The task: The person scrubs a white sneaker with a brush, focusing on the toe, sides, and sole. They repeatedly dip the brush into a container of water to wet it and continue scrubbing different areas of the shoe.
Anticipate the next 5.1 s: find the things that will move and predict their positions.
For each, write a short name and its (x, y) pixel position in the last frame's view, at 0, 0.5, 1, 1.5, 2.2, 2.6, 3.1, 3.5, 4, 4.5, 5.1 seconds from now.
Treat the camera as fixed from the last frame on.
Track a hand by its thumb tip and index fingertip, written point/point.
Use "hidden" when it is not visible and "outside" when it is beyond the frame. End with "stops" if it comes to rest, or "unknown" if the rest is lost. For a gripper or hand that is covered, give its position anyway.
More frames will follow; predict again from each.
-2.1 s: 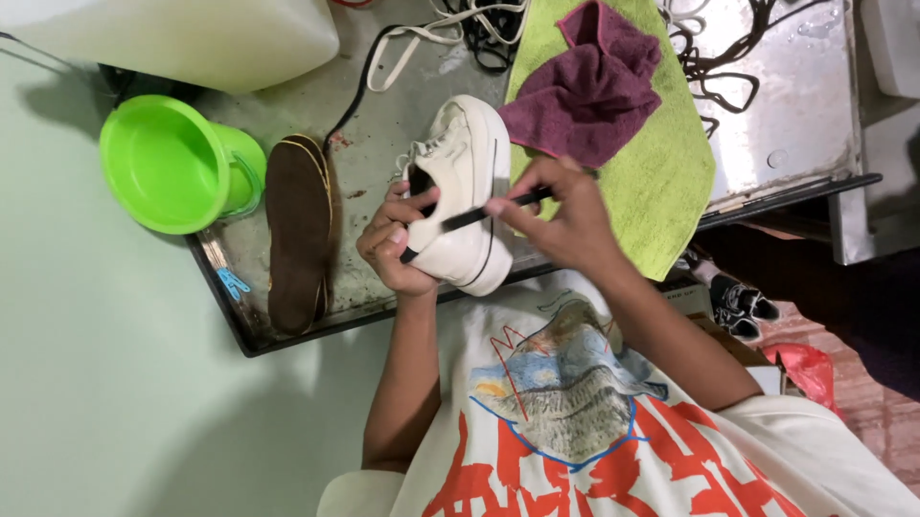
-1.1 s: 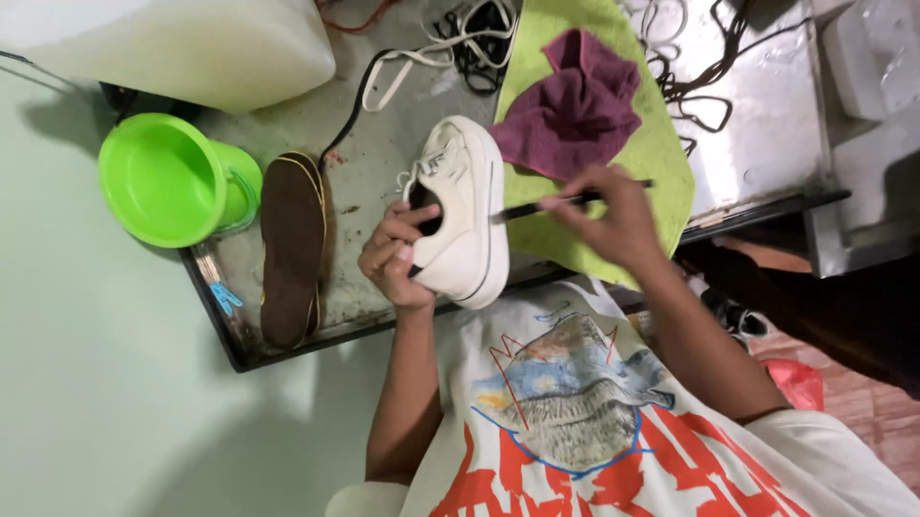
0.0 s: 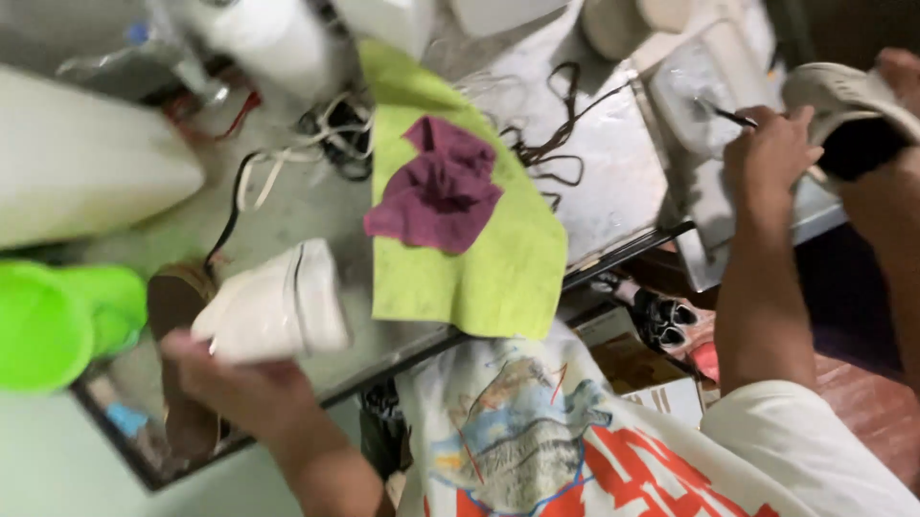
white sneaker with black stripe: (276, 304) (292, 271) (332, 312) (349, 315) (340, 319) (346, 313) (355, 311) (354, 309) (352, 306) (361, 287) (391, 277)
black toothbrush: (742, 119) (573, 176) (405, 300) (415, 326) (391, 322) (394, 320) (414, 317) (419, 285) (418, 285) (420, 276) (460, 251)
left hand: (189, 357)/(184, 300) (258, 351)/(267, 319) (300, 362)/(310, 325) (327, 377)/(333, 336) (314, 378)/(320, 337) (318, 374)/(324, 333) (344, 373)/(335, 339) (349, 366)/(345, 353) (332, 351)/(339, 319) (353, 340)/(362, 313) (338, 355)/(374, 287)
right hand: (757, 126)/(746, 108) (567, 174)/(568, 169) (397, 316)/(407, 286) (406, 329)/(422, 305) (389, 330)/(400, 299) (387, 331)/(405, 295) (411, 324)/(421, 282) (418, 298)/(426, 255) (407, 287)/(419, 254) (411, 293)/(426, 256) (450, 270)/(466, 236)

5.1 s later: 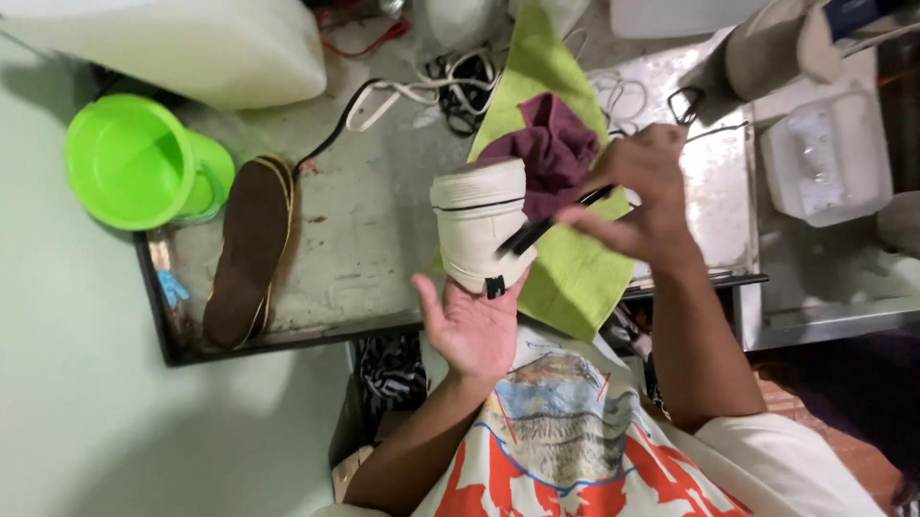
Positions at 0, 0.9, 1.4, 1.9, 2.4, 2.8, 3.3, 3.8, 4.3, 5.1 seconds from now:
white sneaker with black stripe: (482, 223) (533, 214) (538, 208) (549, 210) (547, 219) (548, 218) (533, 210) (533, 204) (539, 202) (519, 201)
black toothbrush: (568, 211) (628, 241) (659, 207) (685, 185) (682, 203) (679, 216) (640, 234) (643, 226) (656, 215) (653, 217)
left hand: (410, 278)/(460, 228) (481, 283)/(521, 229) (489, 282)/(533, 227) (505, 282)/(551, 260) (506, 286)/(551, 257) (501, 288)/(548, 243) (480, 280)/(520, 224) (483, 277)/(522, 225) (483, 270)/(526, 215) (449, 280)/(494, 213)
right hand: (555, 225)/(577, 200) (622, 241)/(651, 228) (624, 236)/(655, 216) (638, 217)/(679, 192) (649, 227)/(687, 196) (649, 237)/(682, 216) (613, 233)/(646, 226) (615, 235)/(647, 224) (623, 229)/(655, 221) (620, 222)/(647, 217)

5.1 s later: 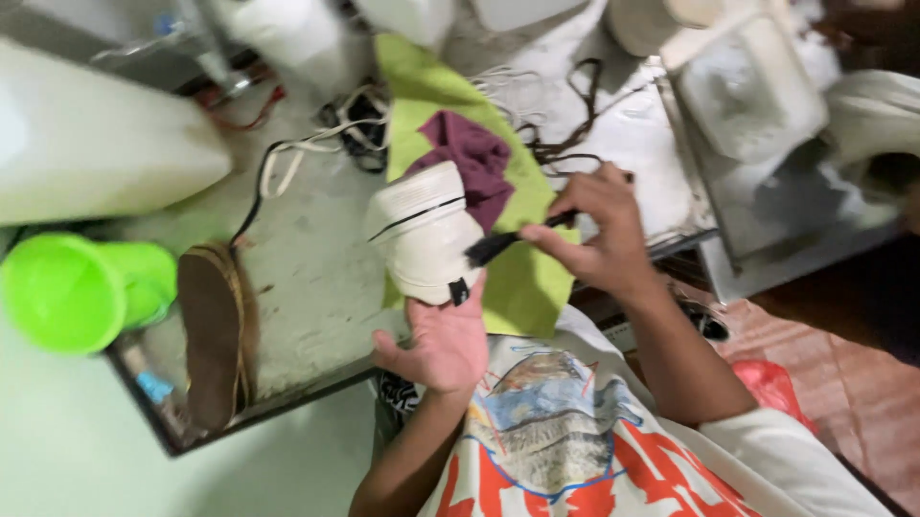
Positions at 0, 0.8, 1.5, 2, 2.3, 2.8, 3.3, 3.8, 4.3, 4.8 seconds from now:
white sneaker with black stripe: (427, 233) (403, 245) (349, 275) (342, 274) (350, 271) (348, 269) (338, 268) (335, 268) (315, 276) (299, 274)
black toothbrush: (543, 225) (499, 240) (439, 240) (403, 246) (411, 236) (404, 261) (392, 251) (412, 248) (424, 244) (520, 218)
left hand: (377, 330)/(407, 250) (346, 359)/(378, 259) (376, 303)/(370, 315) (338, 351)/(320, 324) (346, 336)/(318, 324) (324, 317)/(319, 276) (336, 323)/(360, 301) (323, 334)/(334, 308) (285, 342)/(291, 327) (233, 325)/(249, 326)
right hand: (511, 240)/(540, 225) (478, 249)/(501, 241) (434, 239)/(450, 230) (400, 257)/(408, 237) (404, 237)/(415, 225) (402, 249)/(410, 253) (386, 247)/(399, 255) (397, 247)/(409, 248) (409, 251)/(429, 247) (497, 217)/(513, 217)

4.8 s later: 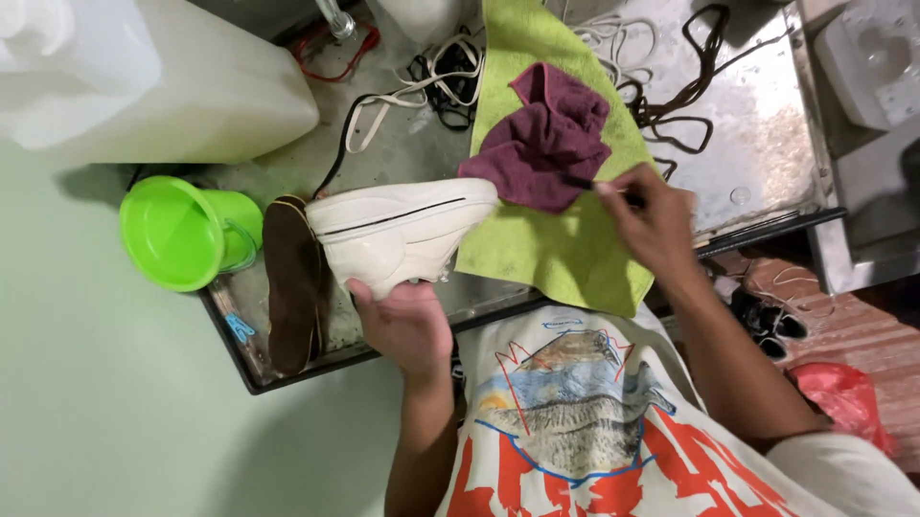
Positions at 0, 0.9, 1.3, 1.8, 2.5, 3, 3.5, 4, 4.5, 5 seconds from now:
white sneaker with black stripe: (397, 234) (450, 249) (532, 268) (534, 272) (528, 272) (482, 283) (470, 285) (461, 290) stops
black toothbrush: (618, 192) (912, 76) (787, 127) (656, 257) (627, 272) (540, 297) (531, 263) (520, 261) (553, 206) (512, 235)
left hand: (331, 279)/(351, 280) (424, 276)/(413, 252) (530, 284)/(489, 290) (539, 287)/(500, 289) (538, 283)/(501, 295) (470, 324)/(469, 323) (445, 323)/(450, 321) (421, 331)/(426, 331) (414, 333)/(409, 336) (414, 333)/(420, 331)
right hand: (593, 190)/(610, 190) outside/(917, 74) (827, 132)/(817, 122) (642, 280)/(667, 251) (614, 281)/(640, 257) (536, 302)/(553, 280) (527, 267)/(543, 250) (512, 267)/(526, 249) (535, 219)/(551, 207) (500, 248)/(513, 233)

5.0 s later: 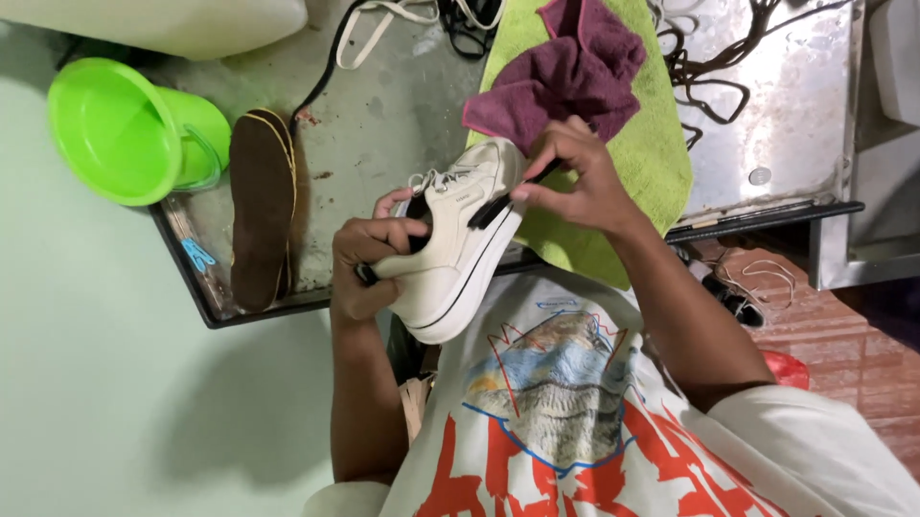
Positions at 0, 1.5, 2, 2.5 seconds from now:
black toothbrush: (520, 188) (506, 198) (512, 205) (557, 171)
left hand: (401, 283)/(408, 282) (381, 284)/(381, 286) (383, 286)/(384, 287) (391, 280)/(376, 284)
right hand: (506, 201)/(522, 186) (492, 209)/(503, 197) (502, 205)/(513, 196) (532, 175)/(548, 177)

